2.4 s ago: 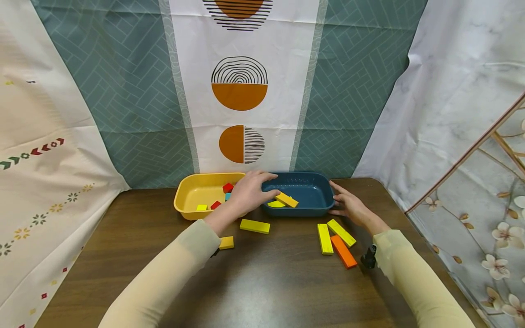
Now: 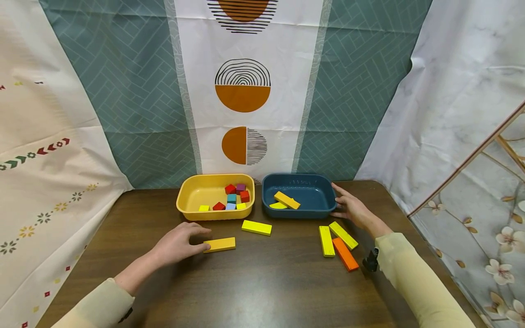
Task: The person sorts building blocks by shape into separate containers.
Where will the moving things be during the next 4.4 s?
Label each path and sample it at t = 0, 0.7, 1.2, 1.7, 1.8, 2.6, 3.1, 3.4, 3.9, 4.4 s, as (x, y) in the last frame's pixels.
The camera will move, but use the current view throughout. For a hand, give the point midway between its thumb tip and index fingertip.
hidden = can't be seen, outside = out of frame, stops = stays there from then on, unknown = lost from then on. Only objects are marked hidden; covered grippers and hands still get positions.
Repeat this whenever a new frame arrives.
orange-yellow rectangular block: (219, 245) (220, 244) (220, 245) (220, 244) (221, 244) (225, 240) (234, 230) (241, 220) (253, 205) (262, 195)
left hand: (207, 240) (206, 247) (207, 248) (207, 248) (207, 248) (213, 244) (221, 233) (228, 224) (240, 210) (249, 200)

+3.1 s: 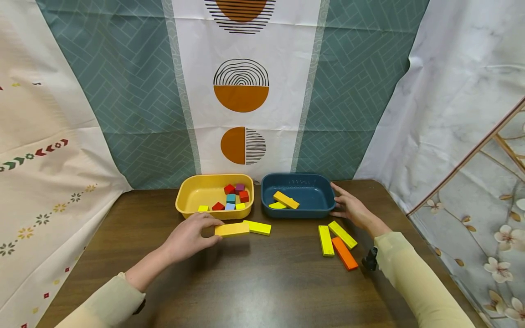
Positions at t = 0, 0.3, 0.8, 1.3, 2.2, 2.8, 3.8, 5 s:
orange-yellow rectangular block: (232, 230) (239, 219) (251, 205) (261, 195) (279, 186) (289, 185) (290, 199) (308, 206)
left hand: (220, 234) (227, 224) (239, 210) (248, 200) (267, 191) (277, 190) stops

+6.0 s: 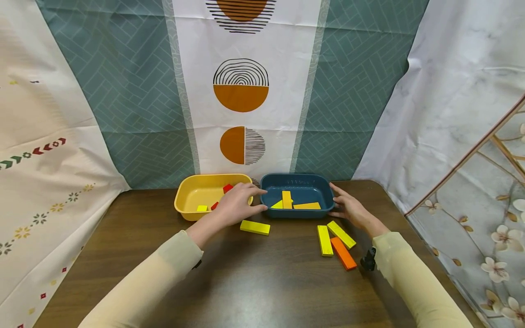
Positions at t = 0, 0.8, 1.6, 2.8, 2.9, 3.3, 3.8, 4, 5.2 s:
yellow rectangular block: (255, 228) (255, 228) (256, 227) (262, 239) (262, 240) (261, 240) (260, 239) (260, 239) (266, 235)
left hand: (264, 201) (255, 228) (249, 243) (255, 256) (253, 251) (247, 241) (247, 242) (247, 242) (253, 237)

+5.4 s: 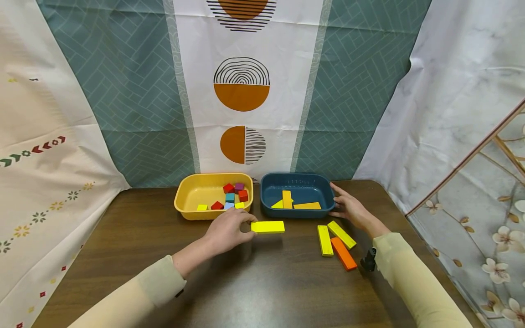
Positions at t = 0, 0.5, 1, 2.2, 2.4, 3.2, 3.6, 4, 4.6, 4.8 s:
yellow rectangular block: (267, 227) (270, 212) (275, 200) (295, 186) (297, 189) (282, 203) stops
left hand: (254, 230) (256, 215) (261, 204) (282, 189) (284, 191) (282, 187) (281, 188) (284, 189) (298, 198) (304, 203)

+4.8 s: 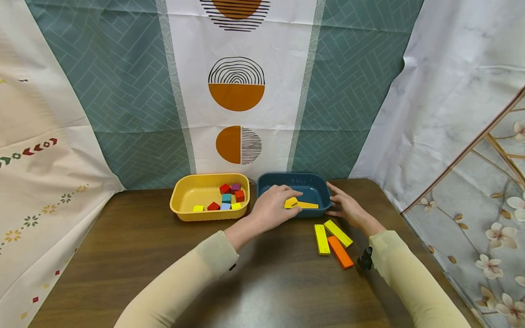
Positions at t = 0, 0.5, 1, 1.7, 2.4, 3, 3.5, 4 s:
yellow rectangular block: (322, 239) (322, 239) (322, 239) (322, 239) (318, 241) (306, 246) (296, 249) (295, 249)
left hand: (300, 202) (310, 220) (315, 244) (322, 263) (317, 266) (300, 267) (286, 265) (288, 257)

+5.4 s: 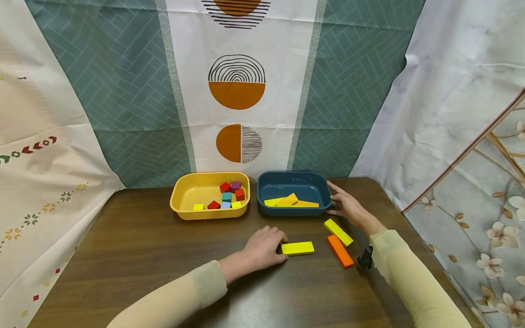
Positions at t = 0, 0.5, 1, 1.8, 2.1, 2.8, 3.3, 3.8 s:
yellow rectangular block: (298, 248) (297, 249) (297, 240) (296, 220) (295, 212) (286, 189) (280, 181) (279, 179)
left hand: (285, 251) (283, 250) (283, 242) (281, 224) (281, 216) (273, 195) (267, 186) (268, 185)

